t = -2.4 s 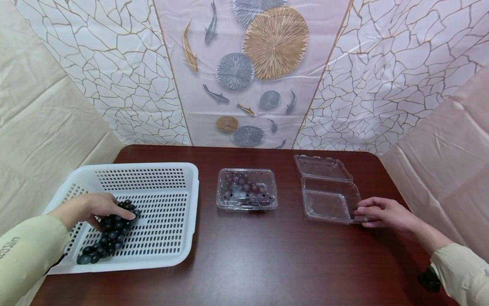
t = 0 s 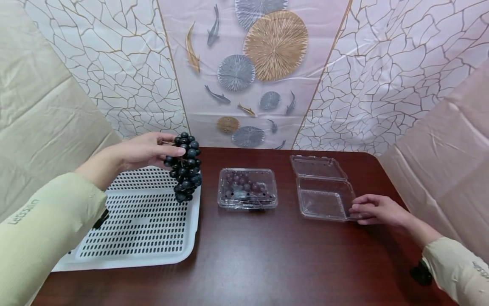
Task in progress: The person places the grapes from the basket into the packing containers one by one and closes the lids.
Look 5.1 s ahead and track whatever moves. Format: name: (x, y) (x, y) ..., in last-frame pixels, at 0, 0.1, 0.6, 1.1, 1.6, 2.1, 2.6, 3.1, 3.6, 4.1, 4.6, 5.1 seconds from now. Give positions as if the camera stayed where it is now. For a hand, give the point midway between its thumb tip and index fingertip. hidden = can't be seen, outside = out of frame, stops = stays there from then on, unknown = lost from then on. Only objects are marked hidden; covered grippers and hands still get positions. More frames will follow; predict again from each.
bunch of black grapes: (185, 166) (193, 165) (235, 164) (271, 164) (301, 164) (315, 167) (322, 177) (325, 190) (324, 198) (324, 204) (324, 206) (325, 208)
clear plastic clamshell container: (322, 190) (323, 190) (321, 189) (321, 189) (321, 190) (321, 189) (320, 189) (320, 189) (317, 190) (314, 193) stops
left hand: (188, 145) (198, 147) (238, 142) (275, 143) (307, 144) (324, 153) (331, 162) (334, 175) (331, 182) (331, 189) (331, 193) (332, 200)

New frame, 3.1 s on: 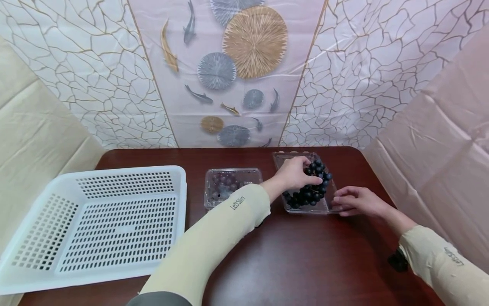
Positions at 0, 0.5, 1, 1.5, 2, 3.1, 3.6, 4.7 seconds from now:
bunch of black grapes: (311, 187) (311, 194) (310, 200) (310, 202) (311, 205) (310, 196) stops
left hand: (320, 171) (316, 178) (317, 185) (317, 189) (319, 196) (307, 172) (291, 152) (290, 156)

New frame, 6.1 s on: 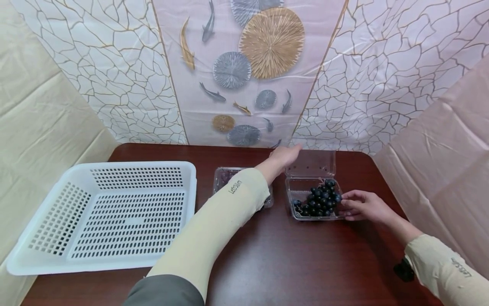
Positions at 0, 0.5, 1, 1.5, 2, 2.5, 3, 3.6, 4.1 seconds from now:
left hand: (300, 148) (305, 145) (312, 150) (316, 158) (319, 168) (318, 181) (316, 191) (312, 198) (310, 201)
right hand: (344, 201) (344, 200) (343, 198) (343, 197) (344, 197) (346, 199) (360, 190) (360, 199) (355, 206)

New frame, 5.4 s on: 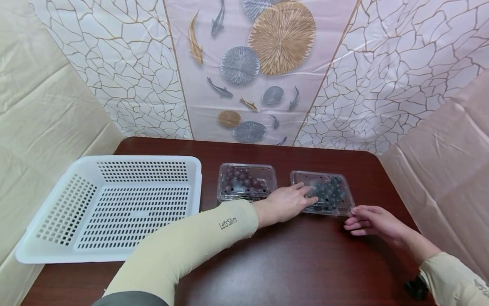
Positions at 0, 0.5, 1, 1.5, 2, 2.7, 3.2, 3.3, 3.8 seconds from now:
left hand: (315, 202) (315, 200) (320, 191) (304, 194) (310, 216) (308, 209) stops

